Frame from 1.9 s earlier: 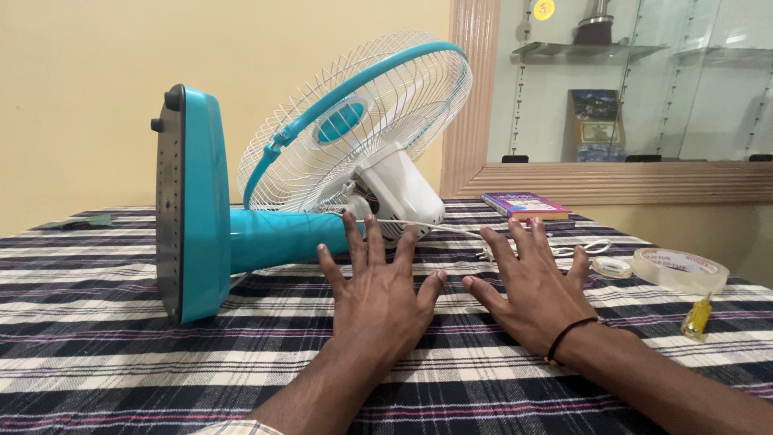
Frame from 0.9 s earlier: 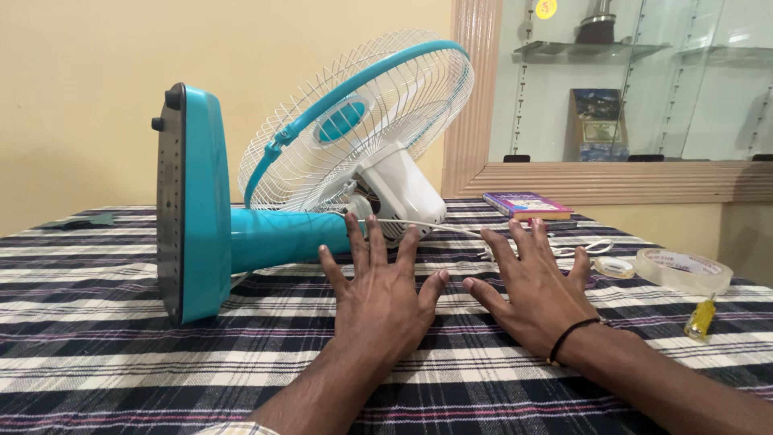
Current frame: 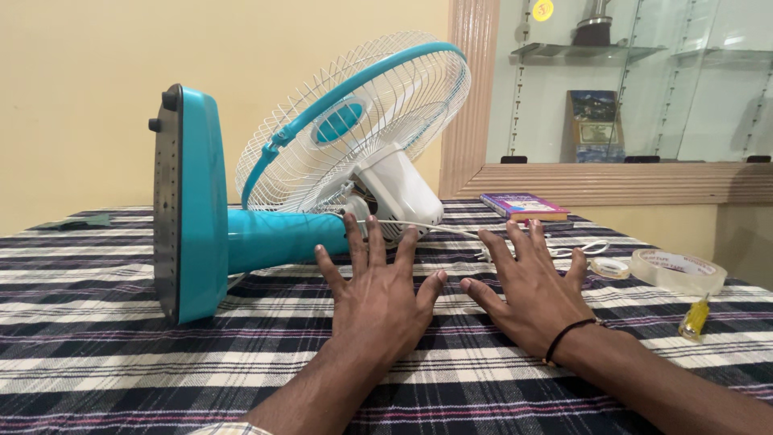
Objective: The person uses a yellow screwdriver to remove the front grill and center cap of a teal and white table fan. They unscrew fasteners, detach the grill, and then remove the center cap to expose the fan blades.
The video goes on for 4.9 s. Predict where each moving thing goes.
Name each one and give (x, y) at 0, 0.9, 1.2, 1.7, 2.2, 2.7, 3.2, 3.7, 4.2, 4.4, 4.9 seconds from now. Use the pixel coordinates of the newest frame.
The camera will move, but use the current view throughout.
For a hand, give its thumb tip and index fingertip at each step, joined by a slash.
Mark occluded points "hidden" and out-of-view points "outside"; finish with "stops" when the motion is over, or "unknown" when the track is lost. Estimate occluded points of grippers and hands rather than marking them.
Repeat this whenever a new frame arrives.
yellow screwdriver: (696, 315) (696, 315) (696, 315) (696, 315) (696, 315) (696, 315) (675, 303) (563, 247) (518, 251) (543, 260) (590, 238)
left hand: (440, 274)/(409, 226) (449, 268)/(417, 199) (450, 267)/(419, 200) (484, 255)/(477, 199) (488, 273)/(479, 215) (652, 301)/(627, 244) (639, 305)/(614, 295) (541, 272)/(523, 278) (501, 286)/(489, 287) (478, 275)/(466, 278) (411, 253)/(405, 255)
right hand: (466, 285)/(482, 232) (469, 274)/(489, 217) (471, 276)/(489, 221) (531, 255)/(547, 213) (662, 280)/(705, 284) (687, 276)/(719, 261) (696, 283)/(713, 285) (562, 262)/(560, 287) (498, 262)/(498, 278) (534, 268)/(528, 275) (567, 266)/(584, 260)

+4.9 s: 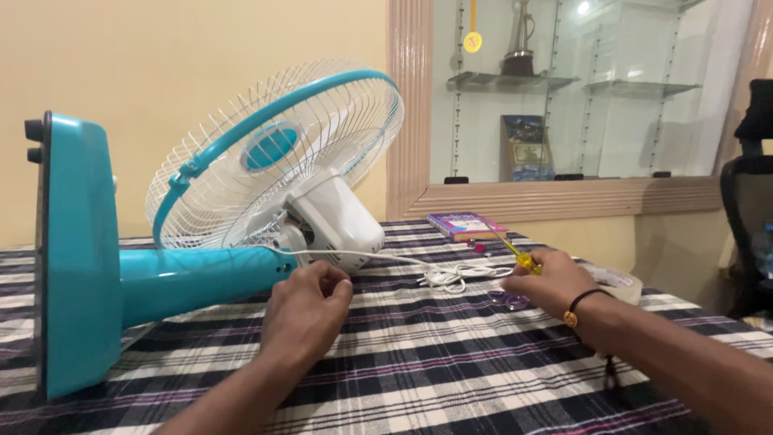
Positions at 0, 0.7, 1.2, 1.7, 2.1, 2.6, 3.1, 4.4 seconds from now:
teal and white table fan: (251, 224) (251, 224) (251, 224) (251, 224) (252, 221) (260, 213) (268, 215) (319, 217)
yellow screwdriver: (521, 256) (529, 299) (537, 278) (472, 258) (440, 177) (406, 179) (430, 226) (518, 185)
teal grill retaining ring: (266, 114) (266, 114) (266, 114) (266, 114) (266, 114) (275, 98) (283, 112) (378, 227)
left hand: (347, 282)/(342, 284) (343, 286)/(339, 286) (349, 283)/(347, 275) (302, 274)/(291, 262) (248, 286)/(234, 254) (277, 170)/(223, 78) (277, 197)/(219, 103) (331, 256)/(331, 164)
right hand: (504, 283)/(519, 276) (516, 320)/(526, 307) (523, 292)/(535, 277) (460, 279)/(469, 292) (415, 191)/(412, 210) (384, 195)/(379, 211) (415, 234)/(405, 255) (485, 137)/(498, 196)

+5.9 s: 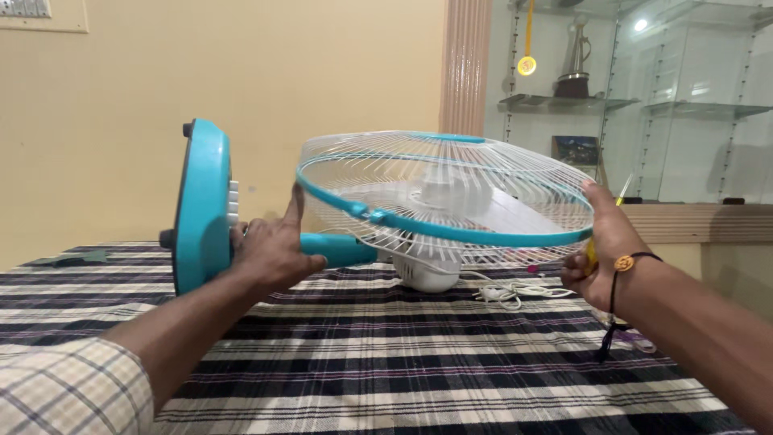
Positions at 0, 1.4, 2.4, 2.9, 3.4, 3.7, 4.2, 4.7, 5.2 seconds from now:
teal and white table fan: (393, 230) (409, 228) (393, 232) (389, 233) (403, 231) (405, 230) (403, 229) (408, 229) (401, 232)
yellow screwdriver: (598, 239) (601, 304) (593, 311) (588, 310) (588, 314) (586, 316) (580, 321) (615, 269) (511, 254)
teal grill retaining ring: (447, 232) (446, 277) (430, 322) (431, 323) (439, 304) (435, 308) (426, 318) (423, 322) (417, 320)
left hand: (322, 265)/(290, 183) (299, 278)/(296, 217) (297, 231)/(303, 241) (394, 246)/(323, 270) (396, 212)/(328, 232) (391, 216)/(328, 230) (373, 217)/(335, 229) (383, 226)/(324, 247) (376, 228)/(323, 247)
right hand: (584, 184)/(575, 226) (608, 252)/(570, 276) (602, 253)/(563, 278) (598, 252)/(559, 279) (595, 254)/(564, 286) (586, 260)/(569, 298) (571, 266)/(563, 307) (582, 253)/(626, 280) (480, 255)/(496, 259)

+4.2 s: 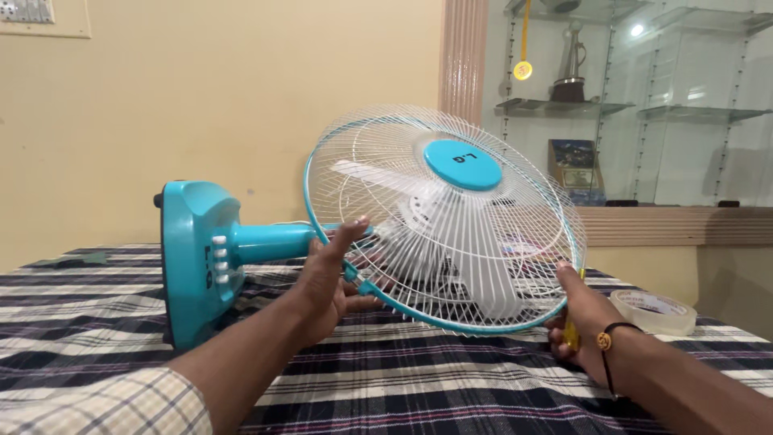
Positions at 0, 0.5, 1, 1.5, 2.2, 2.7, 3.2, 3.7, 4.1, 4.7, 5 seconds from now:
yellow screwdriver: (572, 320) (606, 269) (503, 255) (418, 327) (402, 335) (403, 335) (392, 321) (384, 309) (375, 306) (388, 307) (378, 305)
teal grill retaining ring: (423, 318) (419, 321) (413, 321) (398, 314) (396, 312) (397, 311) (387, 299) (375, 278) (383, 284) stops
left hand: (368, 221)/(332, 232) (378, 230)/(322, 249) (371, 232)/(321, 250) (337, 254)/(339, 284) (353, 277)/(348, 286) (353, 282)/(347, 284) (347, 265)/(339, 266) (343, 241)/(335, 242) (342, 240)/(334, 243) (341, 244)/(333, 250) (341, 243)/(335, 249)
right hand: (564, 266)/(556, 307) (574, 253)/(617, 280) (472, 257)/(488, 261) (421, 338)/(426, 351) (418, 349)/(399, 355) (415, 355)/(397, 353) (397, 334)/(386, 319) (378, 328)/(377, 293) (382, 317)/(364, 339) (371, 317)/(393, 318) (377, 312)/(370, 331)

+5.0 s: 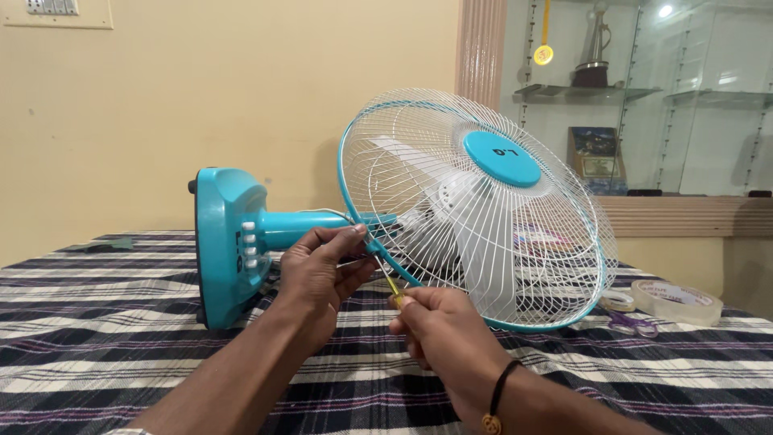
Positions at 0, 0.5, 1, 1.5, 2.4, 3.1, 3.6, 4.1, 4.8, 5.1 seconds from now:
yellow screwdriver: (396, 292) (409, 293) (394, 291) (405, 290) (403, 296) (411, 288) (405, 280) (411, 294) stops
right hand: (395, 299)/(387, 318) (401, 310)/(409, 289) (395, 303)/(397, 300) (390, 301)/(404, 280) (385, 307)/(405, 300) (404, 300)/(410, 292) (416, 292)/(417, 284) (397, 308)/(414, 296) (404, 305)/(413, 282) (406, 309)/(413, 288)

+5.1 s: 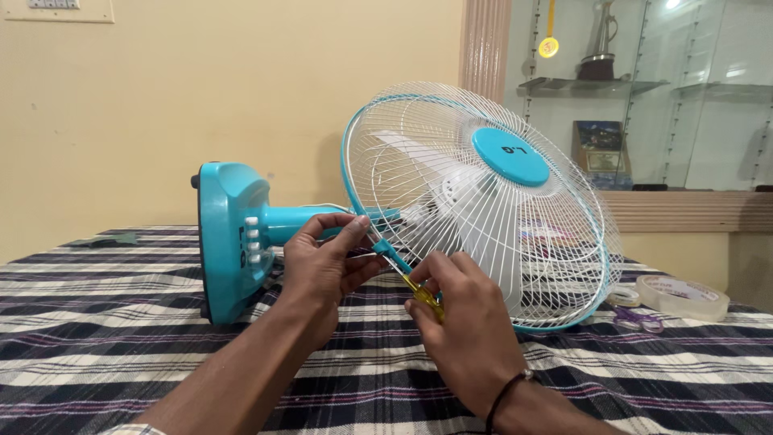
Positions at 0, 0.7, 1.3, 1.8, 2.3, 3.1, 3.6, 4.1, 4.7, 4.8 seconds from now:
yellow screwdriver: (419, 291) (423, 297) (439, 357) (462, 359) stops
teal grill retaining ring: (402, 265) (405, 267) (419, 282) (421, 285) (424, 287) (441, 285) (444, 278) (439, 273) stops
left hand: (364, 221)/(358, 224) (383, 239)/(355, 220) (386, 242)/(354, 218) (386, 245)/(350, 218) (345, 221)/(333, 219) (349, 230)/(352, 247) (364, 239)/(368, 248) (365, 235)/(378, 250) (378, 236)/(381, 246) (380, 237)/(381, 249)
right hand: (408, 305)/(415, 283) (417, 307)/(419, 290) (453, 366)/(449, 357) (428, 308)/(435, 215) (434, 314)/(435, 213) (435, 299)/(445, 208) (432, 290)/(448, 252) (437, 286)/(445, 274) stops

